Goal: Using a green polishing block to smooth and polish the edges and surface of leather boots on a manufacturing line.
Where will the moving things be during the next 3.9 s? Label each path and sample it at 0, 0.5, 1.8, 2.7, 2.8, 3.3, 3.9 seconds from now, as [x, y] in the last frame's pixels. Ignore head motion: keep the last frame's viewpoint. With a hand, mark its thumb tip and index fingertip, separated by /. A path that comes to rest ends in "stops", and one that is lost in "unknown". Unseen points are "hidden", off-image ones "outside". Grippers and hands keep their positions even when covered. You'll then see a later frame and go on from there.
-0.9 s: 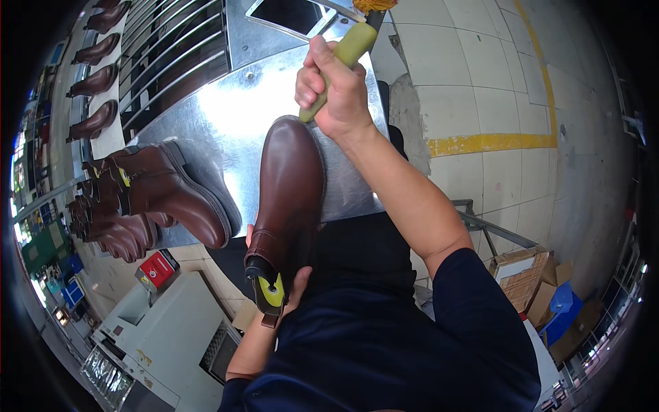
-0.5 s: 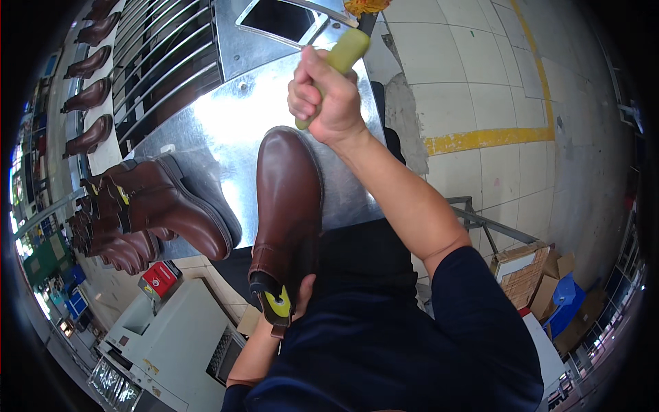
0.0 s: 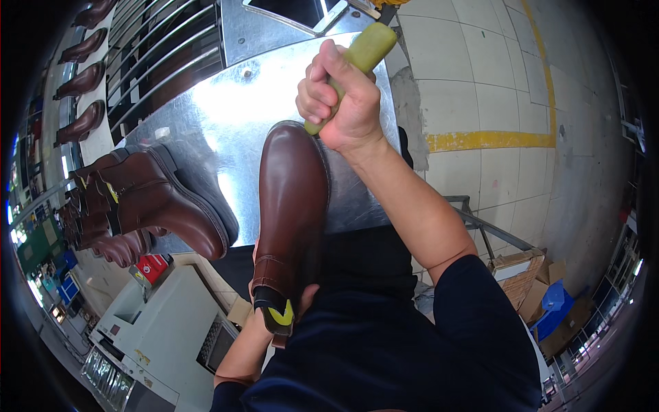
brown leather boot: [289, 221] [280, 226] [284, 218] [291, 213] [292, 210] [291, 232] [262, 264]
green polishing block: [351, 72] [309, 72] [351, 60] [338, 87] [345, 74] [420, 157] [387, 208]
left hand: [314, 287]/[269, 240] [315, 293]/[291, 248] [305, 289]/[284, 244] [309, 284]/[270, 232] [307, 277]/[265, 227] [278, 275]/[273, 277] [258, 289]/[251, 290]
right hand: [333, 42]/[326, 78] [280, 65]/[285, 90] [323, 33]/[322, 67] [287, 78]/[304, 97] [316, 54]/[323, 74] [404, 133]/[365, 91] [382, 185]/[357, 150]

